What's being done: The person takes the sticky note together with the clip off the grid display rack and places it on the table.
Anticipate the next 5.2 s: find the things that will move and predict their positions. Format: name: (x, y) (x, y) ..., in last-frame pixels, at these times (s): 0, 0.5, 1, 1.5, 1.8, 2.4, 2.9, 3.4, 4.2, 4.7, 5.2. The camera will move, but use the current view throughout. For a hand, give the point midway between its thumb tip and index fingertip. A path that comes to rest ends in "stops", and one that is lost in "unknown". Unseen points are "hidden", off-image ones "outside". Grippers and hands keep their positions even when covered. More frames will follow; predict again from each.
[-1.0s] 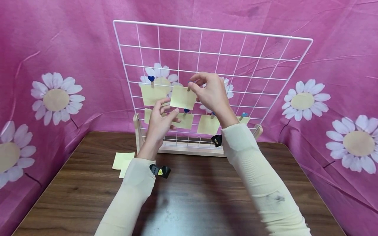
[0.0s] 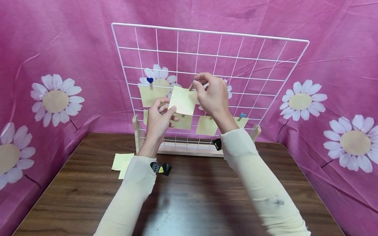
yellow sticky note: (182, 101) (184, 104) (179, 112) (168, 120) (162, 125) (155, 135) (152, 145) (152, 151) (153, 156) (153, 159) (153, 161)
wooden clip with blue heart: (192, 86) (199, 97) (216, 106) (230, 118) (237, 123) (246, 133) (250, 142) (254, 148) (258, 158) (261, 166) (263, 172)
left hand: (176, 104) (178, 108) (171, 115) (161, 124) (156, 130) (150, 143) (147, 152) (146, 156) (146, 161) (146, 164) (147, 166)
right hand: (198, 80) (206, 93) (224, 102) (239, 116) (245, 124) (254, 137) (258, 146) (262, 152) (266, 161) (270, 169) (271, 176)

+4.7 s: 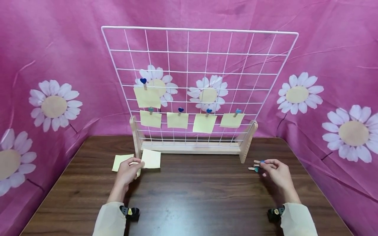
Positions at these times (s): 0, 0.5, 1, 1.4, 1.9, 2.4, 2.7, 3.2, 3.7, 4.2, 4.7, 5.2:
wooden clip with blue heart: (259, 162) (262, 168) (262, 169) (261, 169) (262, 169) (261, 169) hidden hidden hidden hidden hidden hidden
left hand: (145, 164) (146, 166) (145, 168) (145, 168) (143, 168) (142, 167) (142, 164) (144, 158) (142, 145) (141, 131) (140, 120) (140, 110)
right hand: (268, 165) (270, 171) (271, 174) (271, 173) (273, 167) (267, 157) (258, 151) (244, 144) (229, 136) (216, 126) (201, 114) (180, 99)

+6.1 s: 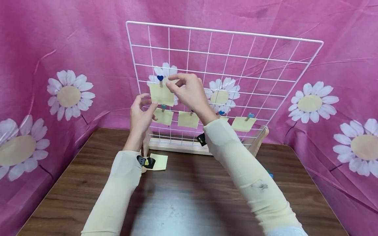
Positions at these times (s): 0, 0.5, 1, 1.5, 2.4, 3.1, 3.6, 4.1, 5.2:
yellow sticky note: (162, 94) (162, 94) (160, 95) (160, 92) (160, 97) (162, 105) (167, 118) (169, 129) (169, 150)
wooden clip with navy heart: (161, 81) (161, 81) (161, 81) (165, 77) (187, 88) (211, 108) (231, 119) (242, 129) (259, 157)
left hand: (156, 98) (157, 96) (153, 96) (151, 95) (152, 101) (153, 109) (157, 122) (158, 133) (161, 154)
right hand: (169, 80) (162, 76) (161, 78) (167, 72) (192, 85) (216, 106) (239, 117) (250, 130) (266, 159)

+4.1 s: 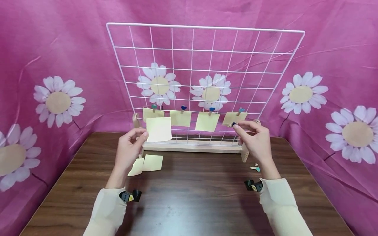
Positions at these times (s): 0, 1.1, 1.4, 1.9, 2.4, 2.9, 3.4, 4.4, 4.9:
yellow sticky note: (159, 129) (162, 150) (163, 154) (163, 157) (163, 159) (162, 160) (166, 161) stops
wooden clip with navy heart: (232, 125) (252, 152) (256, 155) (260, 159) (257, 163) stops
left hand: (149, 134) (154, 155) (155, 158) (155, 162) (155, 164) (155, 165) (154, 165) (168, 161) (185, 156)
right hand: (240, 125) (259, 153) (264, 155) (267, 161) (265, 165) (264, 167) (264, 167) (268, 155) (262, 144)

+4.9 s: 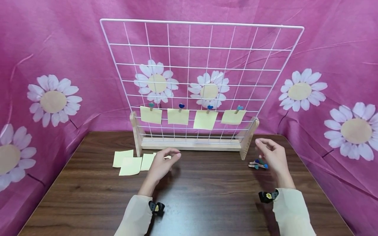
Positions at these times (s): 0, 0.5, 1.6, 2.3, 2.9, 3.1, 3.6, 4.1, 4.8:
yellow sticky note: (233, 117) (233, 117) (233, 117) (233, 117) (233, 118) (234, 119) (234, 119) (233, 120) (227, 127)
left hand: (183, 155) (207, 143) (223, 125) (231, 119) (230, 117) (231, 118) (232, 117) (229, 119) (221, 122)
right hand: (261, 142) (258, 129) (252, 112) (244, 106) (243, 106) (244, 106) (244, 105) (244, 105) (249, 108)

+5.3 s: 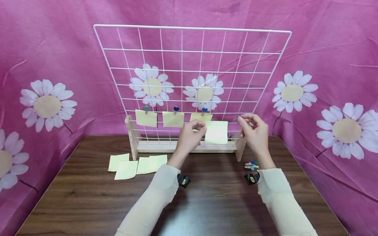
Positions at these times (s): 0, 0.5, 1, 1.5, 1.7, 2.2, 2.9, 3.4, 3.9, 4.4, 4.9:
yellow sticky note: (216, 132) (206, 137) (192, 144) (187, 149) (184, 150) (178, 155) (174, 159) (173, 161) (173, 163) (174, 164) (176, 165)
wooden clip with light blue heart: (237, 119) (240, 125) (239, 131) (241, 137) (243, 139) (245, 146) (249, 153) (250, 156) (253, 160) (253, 164) (251, 168)
left hand: (210, 127) (199, 133) (185, 141) (180, 146) (177, 149) (171, 154) (167, 158) (167, 160) stops
right hand: (245, 118) (247, 124) (247, 129) (251, 138) (252, 141) (253, 148) (257, 153) (259, 157) (262, 162) (261, 168) (261, 169)

